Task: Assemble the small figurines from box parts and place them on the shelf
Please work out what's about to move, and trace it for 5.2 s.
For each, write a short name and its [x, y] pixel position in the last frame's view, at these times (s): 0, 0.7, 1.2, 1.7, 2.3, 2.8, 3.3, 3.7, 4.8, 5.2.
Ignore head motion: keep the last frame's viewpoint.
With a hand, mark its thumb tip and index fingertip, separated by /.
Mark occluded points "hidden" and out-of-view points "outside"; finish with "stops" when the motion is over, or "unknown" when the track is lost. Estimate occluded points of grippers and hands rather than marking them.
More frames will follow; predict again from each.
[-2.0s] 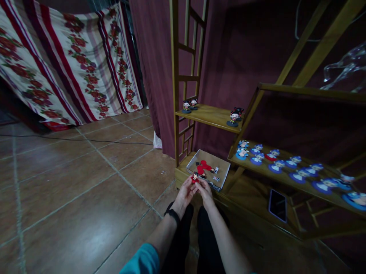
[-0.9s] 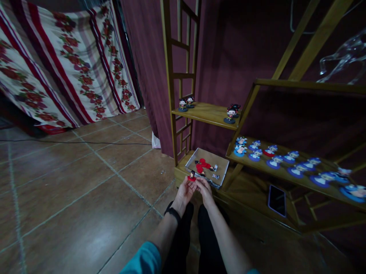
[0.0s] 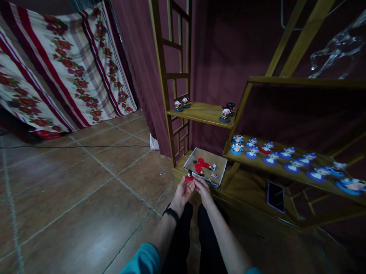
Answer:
small figurine with red base: [189, 176] [193, 176] [194, 178] [194, 179] [193, 181] [191, 178] [186, 152] [180, 142] [178, 151] [177, 152]
left hand: [186, 177]/[190, 177] [191, 180]/[192, 176] [192, 182]/[191, 175] [190, 182]/[190, 177] [188, 183]/[189, 179] [186, 181]/[188, 176] [182, 156]/[184, 151] [175, 148]/[175, 140] [175, 155]/[181, 148] [172, 155]/[181, 150]
right hand: [196, 181]/[195, 179] [196, 182]/[196, 176] [195, 182]/[196, 176] [194, 185]/[195, 179] [193, 187]/[194, 182] [190, 182]/[191, 176] [185, 157]/[187, 151] [182, 149]/[181, 139] [179, 158]/[181, 145] [179, 159]/[181, 147]

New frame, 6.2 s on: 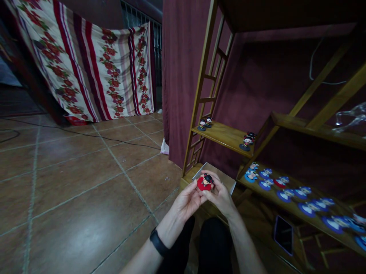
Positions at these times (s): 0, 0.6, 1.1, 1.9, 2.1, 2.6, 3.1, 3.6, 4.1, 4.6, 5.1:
small figurine with red base: [205, 182] [203, 181] [202, 178] [208, 153] [218, 130] [213, 130] stops
left hand: [198, 182]/[204, 177] [196, 183]/[198, 176] [195, 180]/[199, 175] [193, 171]/[198, 168] [192, 184]/[194, 181] unknown
right hand: [204, 191]/[203, 176] [202, 190]/[204, 175] [202, 187]/[203, 172] [209, 159]/[208, 150] [215, 134]/[217, 128] [210, 135]/[212, 130] [210, 134]/[209, 131] stops

